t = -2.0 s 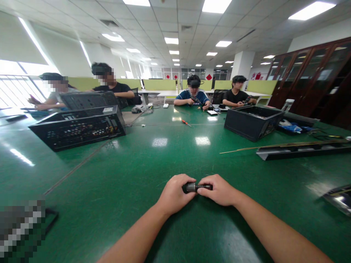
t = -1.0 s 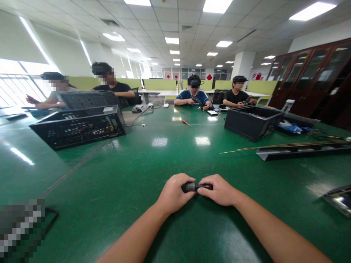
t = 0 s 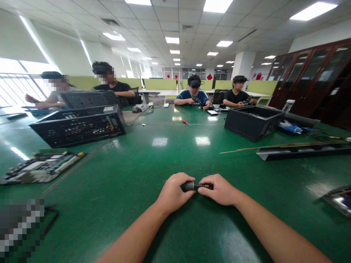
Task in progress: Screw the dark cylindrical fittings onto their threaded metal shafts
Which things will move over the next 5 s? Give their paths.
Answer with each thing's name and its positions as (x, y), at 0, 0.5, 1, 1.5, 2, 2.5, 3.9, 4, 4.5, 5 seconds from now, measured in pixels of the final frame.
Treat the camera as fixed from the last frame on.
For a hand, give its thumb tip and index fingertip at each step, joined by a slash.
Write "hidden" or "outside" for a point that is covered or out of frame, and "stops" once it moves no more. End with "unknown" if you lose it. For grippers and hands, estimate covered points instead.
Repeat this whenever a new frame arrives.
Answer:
threaded metal shaft with round cylindrical base: (190, 186) (189, 186) (189, 186) (189, 186) (188, 185) (187, 184) (186, 180) stops
left hand: (193, 191)/(195, 183) (193, 190)/(196, 183) (193, 190)/(195, 182) (193, 190)/(195, 182) (192, 189)/(195, 182) (191, 189)/(194, 180) (187, 184)/(192, 176) stops

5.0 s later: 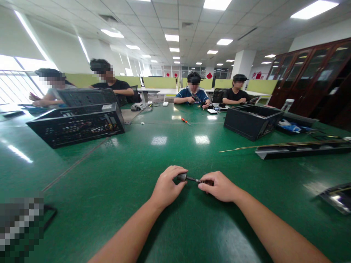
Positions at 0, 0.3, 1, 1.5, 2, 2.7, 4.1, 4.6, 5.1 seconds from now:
threaded metal shaft with round cylindrical base: (183, 177) (182, 177) (179, 174) (100, 194) (91, 219) (91, 219) (91, 219) (96, 213) (99, 209)
small dark cylindrical fitting: (205, 182) (206, 182) (212, 184) (213, 186) (210, 194) (217, 201) hidden hidden (94, 202)
left hand: (184, 181)/(189, 173) (184, 181)/(189, 173) (182, 179)/(183, 171) (112, 194)/(108, 190) (125, 208)/(118, 195) (221, 209)/(224, 206) unknown
right hand: (199, 186)/(203, 192) (200, 186)/(203, 191) (212, 189)/(215, 194) (214, 190)/(215, 192) (213, 198)/(208, 201) (221, 216)/(217, 216) (215, 217)/(199, 208) stops

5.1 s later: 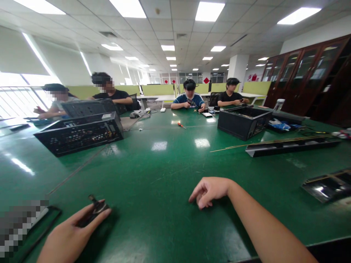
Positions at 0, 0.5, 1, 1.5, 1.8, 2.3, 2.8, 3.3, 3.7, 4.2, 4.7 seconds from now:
threaded metal shaft with round cylindrical base: (99, 207) (175, 186) (176, 192) stops
small dark cylindrical fitting: (94, 201) (182, 182) (190, 189) stops
left hand: (112, 207)/(109, 202) (177, 189)/(184, 180) (180, 198)/(184, 189) (181, 197)/(185, 188) (181, 197)/(185, 188) (181, 197)/(185, 188) (181, 197)/(184, 188) (180, 197)/(184, 188) stops
right hand: (201, 210)/(189, 203) (187, 195)/(185, 180) (186, 195)/(185, 193) (186, 196)/(185, 193) stops

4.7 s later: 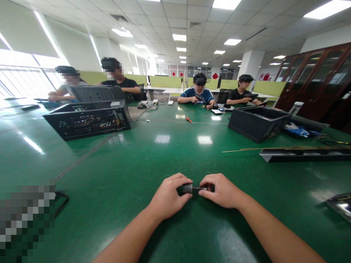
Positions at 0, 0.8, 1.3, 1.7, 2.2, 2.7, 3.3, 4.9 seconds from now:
small dark cylindrical fitting: (205, 188) (204, 188) (205, 188) (206, 187) (206, 186) (207, 186) (207, 185) (221, 189)
right hand: (201, 193)/(200, 191) (201, 193)/(200, 191) (201, 193)/(201, 190) (202, 192)/(202, 190) (202, 192)/(202, 189) (203, 190)/(203, 188) (204, 190)/(203, 188) (224, 200)/(218, 192)

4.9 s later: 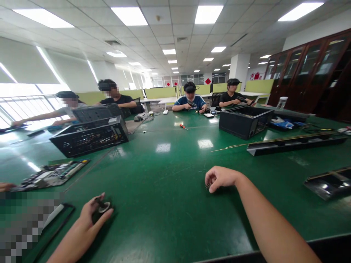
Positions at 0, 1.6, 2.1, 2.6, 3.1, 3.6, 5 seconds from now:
threaded metal shaft with round cylindrical base: hidden (107, 207) (107, 207) (148, 189) (176, 177) (179, 186) hidden
small dark cylindrical fitting: (208, 186) hidden hidden hidden (183, 173) (191, 185) (194, 183)
right hand: (211, 195)/(207, 189) (201, 200)/(191, 195) (201, 200)/(191, 195) (200, 200)/(191, 195) (191, 192)/(188, 170) (190, 192)/(188, 186) (189, 187)/(188, 186)

